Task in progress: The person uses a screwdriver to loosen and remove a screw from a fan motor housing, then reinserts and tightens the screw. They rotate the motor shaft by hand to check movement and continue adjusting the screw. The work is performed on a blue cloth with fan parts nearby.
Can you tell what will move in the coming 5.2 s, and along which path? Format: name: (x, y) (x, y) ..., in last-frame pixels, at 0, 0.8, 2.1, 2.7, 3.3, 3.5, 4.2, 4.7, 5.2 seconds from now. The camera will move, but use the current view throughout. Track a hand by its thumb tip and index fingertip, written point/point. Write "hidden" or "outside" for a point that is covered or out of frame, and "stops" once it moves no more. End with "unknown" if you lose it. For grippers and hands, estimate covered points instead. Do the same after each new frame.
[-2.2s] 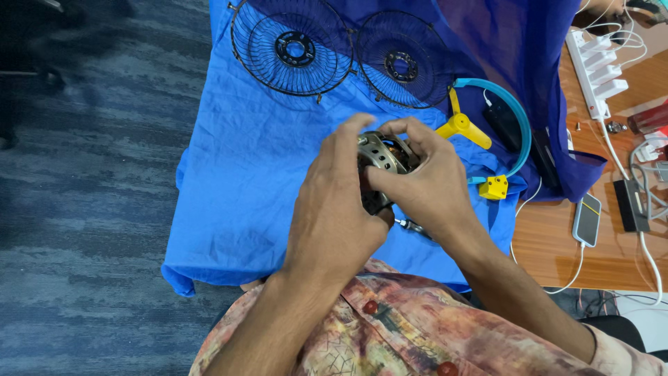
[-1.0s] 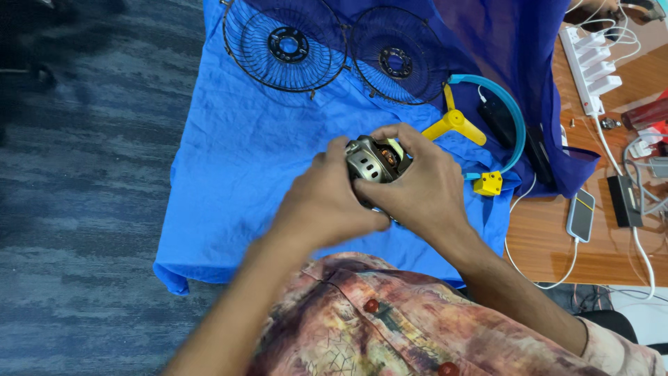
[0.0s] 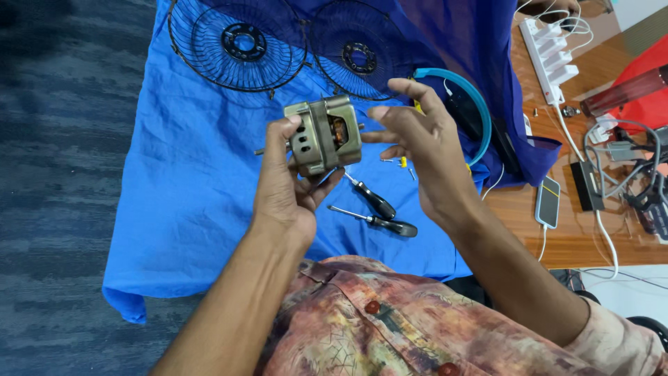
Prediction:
metal fan motor: (323, 134) (314, 146) (272, 174) (254, 170) (254, 171) (254, 169) (249, 171) (251, 169) (255, 170)
large black-handled screwdriver: (371, 196) hidden (346, 177) (342, 154) (334, 178) (335, 176) (330, 187) stops
left hand: (290, 124)/(309, 129) (342, 146)/(285, 123) (291, 170)/(246, 163) (283, 171)/(238, 154) (284, 169)/(245, 157) (282, 174)/(248, 157) (270, 174)/(237, 157) (272, 176)/(240, 157) (280, 173)/(244, 156)
right hand: (385, 113)/(389, 84) (322, 177)/(337, 114) (349, 187)/(358, 165) (362, 173)/(353, 164) (356, 195)/(350, 172) (360, 192)/(354, 174) (350, 199)/(353, 192) (354, 200)/(360, 204) (347, 202)/(347, 194)

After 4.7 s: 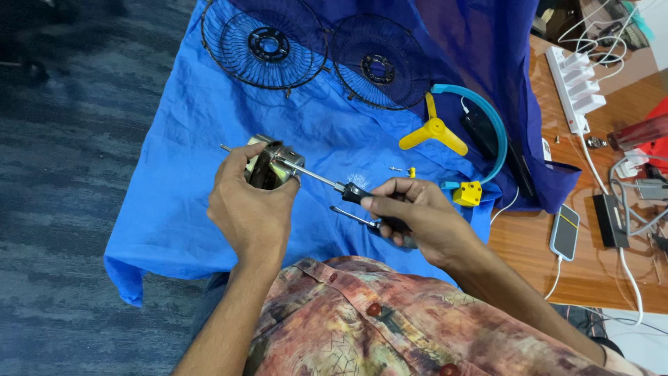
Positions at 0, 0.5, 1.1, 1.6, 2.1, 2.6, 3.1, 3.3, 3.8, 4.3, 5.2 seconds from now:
metal fan motor: (272, 164) (277, 164) (274, 166) (268, 149) (277, 182) (293, 173) (313, 174) (317, 175) (321, 180) (318, 185) (318, 184)
large black-handled screwdriver: (348, 190) (349, 186) (342, 184) (333, 179) (359, 171) (360, 178) (368, 182) (374, 185) stops
small silver screw: (396, 169) (396, 169) (396, 169) (396, 169) (396, 169) (396, 169) (396, 169) (396, 169) (396, 169) (396, 169) (390, 156)
left hand: (291, 172)/(263, 152) (299, 171)/(266, 151) (294, 173)/(267, 147) (292, 156)/(261, 131) (286, 179)/(249, 165) (296, 185)/(265, 156) (316, 198)/(289, 159) (307, 202)/(290, 162) (305, 186)/(305, 177) (303, 186)/(294, 174) (264, 181)/(277, 197)
right hand: (368, 203)/(374, 208) (362, 204)/(362, 197) (356, 197)/(359, 194) (351, 185)/(352, 203) (368, 184)/(368, 172) (368, 187)/(373, 172) (329, 158)/(306, 169) (315, 187)/(331, 162) (309, 202)/(338, 173) (314, 197)/(338, 179) (398, 163)/(398, 155)

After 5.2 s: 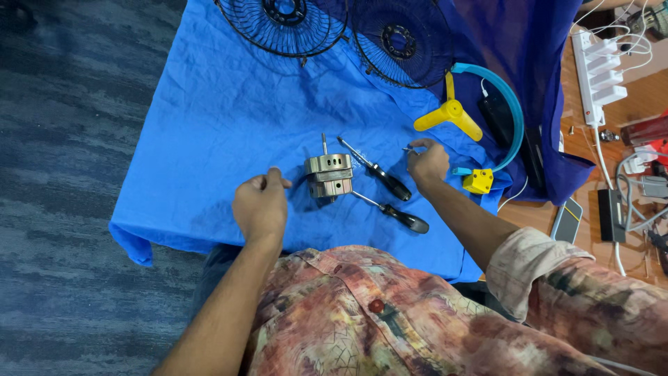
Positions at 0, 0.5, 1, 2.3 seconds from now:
small silver screw: (408, 149) (401, 158) (382, 178) (387, 174)
left hand: (274, 169)/(286, 186) (339, 169)/(342, 167) (376, 174)/(378, 166) (377, 174)/(378, 164)
right hand: (412, 154)/(413, 146) (376, 164)/(373, 162) (387, 175)/(396, 137) (396, 161)/(375, 183)

